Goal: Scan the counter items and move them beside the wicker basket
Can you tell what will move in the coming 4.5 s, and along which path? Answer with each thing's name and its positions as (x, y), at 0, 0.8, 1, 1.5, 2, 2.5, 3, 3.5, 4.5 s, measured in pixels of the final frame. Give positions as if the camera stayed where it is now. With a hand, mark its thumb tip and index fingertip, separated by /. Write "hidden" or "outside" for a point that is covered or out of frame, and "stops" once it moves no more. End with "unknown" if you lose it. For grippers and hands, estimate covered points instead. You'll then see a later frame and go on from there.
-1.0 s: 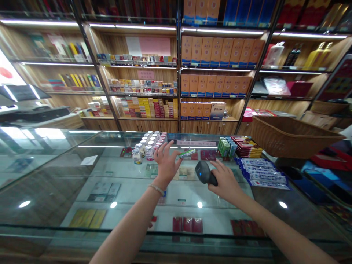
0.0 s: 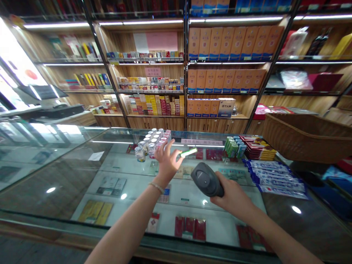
black handheld barcode scanner: (210, 182) (215, 172) (212, 175) (209, 187) stops
green gum pack: (189, 153) (189, 152) (189, 152) (189, 153) (196, 153) (200, 155) (209, 154) (220, 151) (237, 148)
left hand: (182, 156)/(180, 154) (183, 155)/(181, 154) (183, 155)/(181, 153) (183, 156)/(182, 153) (189, 157)/(187, 154) (194, 160)/(192, 156) (204, 162)/(202, 160) (217, 160)/(214, 160) (233, 154)/(233, 150)
right hand: (214, 197)/(210, 184) (218, 181)/(217, 174) (216, 182)/(216, 176) (208, 194)/(208, 184) (210, 160)/(211, 149) (206, 157)/(206, 151) (210, 155)/(212, 151) (218, 151)/(221, 147) (240, 148)/(243, 148)

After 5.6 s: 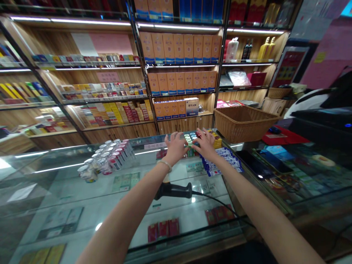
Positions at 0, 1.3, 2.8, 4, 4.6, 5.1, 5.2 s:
left hand: (187, 148)/(187, 146) (186, 150)/(187, 146) (188, 152)/(185, 135) (134, 163)/(133, 151) (133, 176)/(131, 166) (110, 172)/(106, 164) (107, 172)/(103, 164)
right hand: (192, 145)/(193, 144) (195, 151)/(194, 146) (194, 152)/(196, 134) (156, 161)/(156, 145) (156, 172)/(154, 159) (142, 172)/(140, 158) (137, 172)/(135, 158)

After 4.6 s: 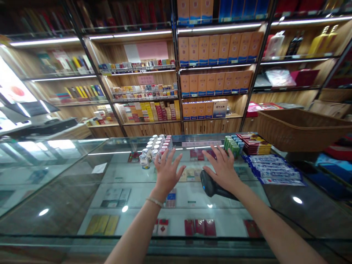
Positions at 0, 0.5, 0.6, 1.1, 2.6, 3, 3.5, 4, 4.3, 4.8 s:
pink gum pack: hidden (163, 153) (163, 153) (163, 153) (163, 153) (173, 158) (189, 152) (200, 152) (198, 154) (194, 155)
left hand: (183, 166)/(181, 156) (165, 158)/(161, 151) (162, 158)/(159, 151) (163, 162)/(158, 150) (166, 161)/(164, 154) (175, 164)/(172, 160) (185, 156)/(182, 153) (195, 155)/(194, 152) (194, 159)/(192, 157) (190, 159)/(189, 156)
right hand: (206, 165)/(203, 153) (194, 162)/(191, 150) (190, 162)/(187, 149) (172, 159)/(169, 149) (168, 157)/(170, 155) (176, 156)/(178, 153) (197, 150)/(196, 147) (212, 151)/(211, 141) (211, 185)/(213, 160) (216, 198)/(216, 182)

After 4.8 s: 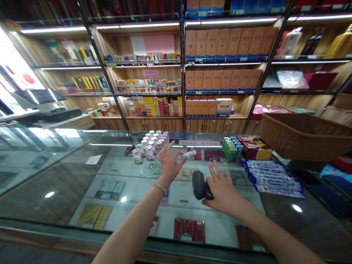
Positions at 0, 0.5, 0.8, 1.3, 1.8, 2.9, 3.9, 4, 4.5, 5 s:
black handheld barcode scanner: (205, 189) (219, 164) (210, 175) (209, 180) (211, 169) (210, 191) stops
pink gum pack: (188, 155) (187, 154) (187, 154) (188, 153) (187, 154) (190, 153) (199, 154) (198, 156) (197, 154) (201, 156)
left hand: (184, 158)/(183, 155) (183, 157)/(181, 154) (183, 157)/(181, 155) (184, 157)/(182, 155) (183, 157)/(182, 155) (186, 157)/(184, 154) (199, 162)/(193, 154) (197, 161)/(193, 155) (192, 159)/(193, 154) (197, 162)/(197, 157)
right hand: (205, 201)/(208, 185) (217, 174)/(217, 166) (212, 189)/(210, 177) (214, 198)/(210, 182) (214, 179)/(215, 173) (206, 156)/(205, 148) (203, 155)/(207, 160) (201, 156)/(206, 161) (204, 157)/(204, 150) (204, 158)/(204, 155)

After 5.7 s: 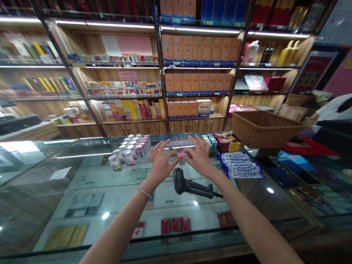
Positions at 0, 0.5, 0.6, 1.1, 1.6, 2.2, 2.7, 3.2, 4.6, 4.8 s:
pink gum pack: (181, 155) (192, 150) (193, 149) (195, 148) (195, 147) (195, 146) (197, 144) stops
left hand: (178, 157)/(177, 155) (191, 150)/(189, 148) (192, 148)/(190, 147) (193, 147)/(192, 146) (193, 147)/(192, 145) (194, 145)/(193, 144) (195, 141)/(194, 141) (196, 139)/(195, 139) (172, 149)/(171, 136) (165, 154)/(165, 141)
right hand: (184, 156)/(184, 154) (196, 149)/(195, 147) (196, 147)/(196, 145) (199, 146)/(197, 144) (200, 145)/(198, 143) (200, 145)/(198, 142) (202, 141)/(200, 137) (205, 139)/(203, 133) (188, 145)/(186, 133) (184, 149)/(182, 138)

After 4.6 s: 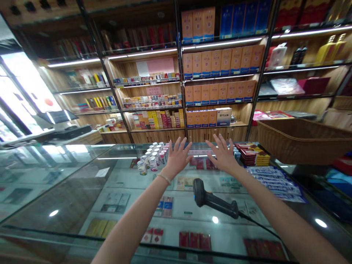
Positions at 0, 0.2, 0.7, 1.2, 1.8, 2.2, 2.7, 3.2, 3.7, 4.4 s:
pink gum pack: (162, 158) (162, 158) (162, 158) (162, 158) (162, 158) (162, 158) (163, 158) (167, 160) (183, 162) (199, 160)
left hand: (193, 156)/(192, 144) (186, 161)/(186, 148) (173, 163)/(172, 152) (162, 160)/(157, 150) (162, 166)/(158, 153) (161, 166)/(159, 155) (161, 166)/(161, 158) (169, 165)/(167, 158) (183, 163)/(182, 159) (198, 165)/(197, 164)
right hand: (209, 153)/(207, 141) (205, 157)/(203, 146) (204, 160)/(202, 150) (182, 159)/(179, 150) (167, 161)/(163, 153) (166, 162)/(164, 156) (163, 160)/(166, 157) (169, 159)/(171, 158) (187, 161)/(188, 159) (202, 155)/(204, 155)

